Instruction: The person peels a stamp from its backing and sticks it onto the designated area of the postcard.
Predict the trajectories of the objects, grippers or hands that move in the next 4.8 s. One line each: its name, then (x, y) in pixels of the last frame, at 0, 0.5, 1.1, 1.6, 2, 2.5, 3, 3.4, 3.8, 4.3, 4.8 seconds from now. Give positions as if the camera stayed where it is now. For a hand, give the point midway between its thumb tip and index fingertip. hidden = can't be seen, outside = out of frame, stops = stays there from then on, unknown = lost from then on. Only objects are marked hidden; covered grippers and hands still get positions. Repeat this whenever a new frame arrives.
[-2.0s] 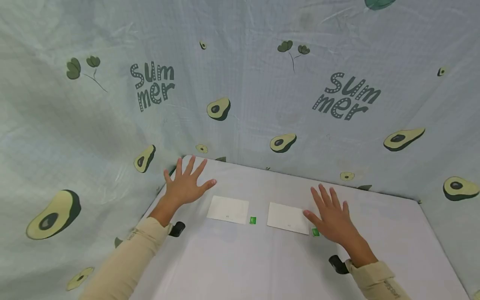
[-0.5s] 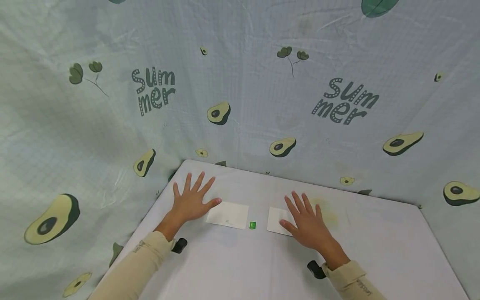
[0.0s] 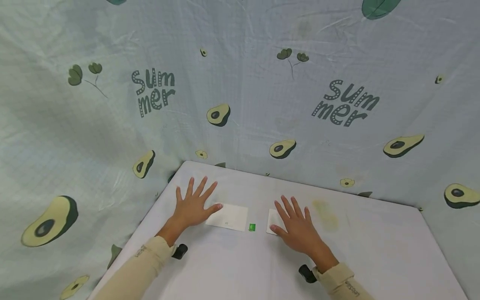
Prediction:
small green stamp: (252, 227) (252, 227) (252, 227) (252, 227) (252, 227) (252, 227) (251, 226) (252, 223) (253, 221) (254, 217) (252, 212)
right hand: (270, 214) (260, 216) (252, 220) (247, 222) (247, 224) (247, 227) (246, 227) (247, 224) (251, 223) (250, 217) (248, 212)

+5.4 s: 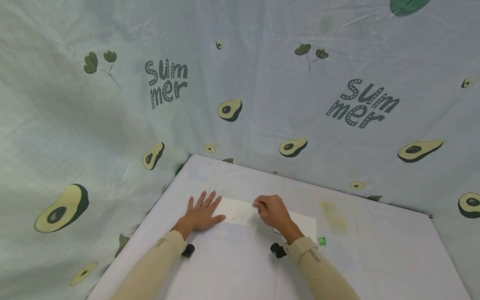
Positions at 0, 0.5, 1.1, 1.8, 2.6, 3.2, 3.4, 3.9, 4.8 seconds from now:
small green stamp: (256, 205) (253, 205) (247, 203) (240, 202) (240, 204) (239, 201) (239, 201) (241, 201) (244, 203)
left hand: (220, 206) (219, 206) (220, 205) (231, 200) (239, 199) (235, 199) (236, 200) (238, 200) (242, 202)
right hand: (251, 205) (248, 205) (242, 204) (235, 202) (237, 198) (236, 205) (236, 205) (238, 203) (245, 193)

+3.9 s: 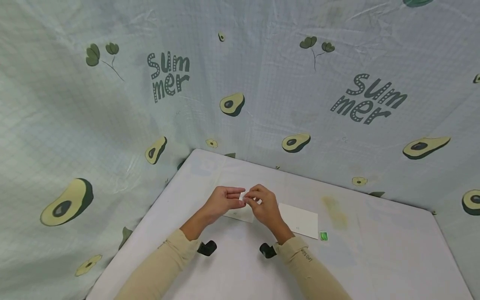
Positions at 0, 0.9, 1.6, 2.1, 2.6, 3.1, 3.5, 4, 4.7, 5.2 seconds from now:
small green stamp: (243, 197) (247, 199) (244, 192) (245, 190) (245, 190) (249, 191) (254, 195) (253, 195) (254, 190) (253, 191)
small translucent stamp backing: hidden (250, 192) (270, 185) (267, 207) (263, 222) (256, 229) stops
left hand: (241, 195) (244, 198) (242, 191) (242, 190) (242, 190) (246, 191) (250, 195) (252, 198) (241, 194) (222, 195)
right hand: (240, 198) (248, 189) (267, 184) (266, 206) (261, 224) (257, 216) (253, 198) (254, 195) (253, 188) (252, 188)

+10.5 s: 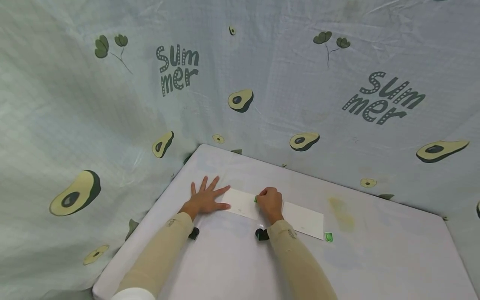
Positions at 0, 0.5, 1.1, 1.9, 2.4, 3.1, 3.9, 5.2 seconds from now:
right hand: (256, 198) (255, 197) (253, 198) (255, 200) (257, 203) (265, 193) (270, 182) unknown

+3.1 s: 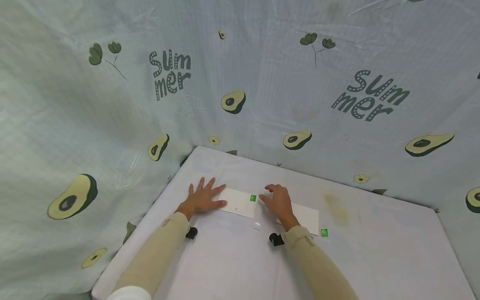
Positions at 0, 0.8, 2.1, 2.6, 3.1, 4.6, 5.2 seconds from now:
left hand: (222, 193) (239, 183) unknown
right hand: (260, 192) (264, 181) unknown

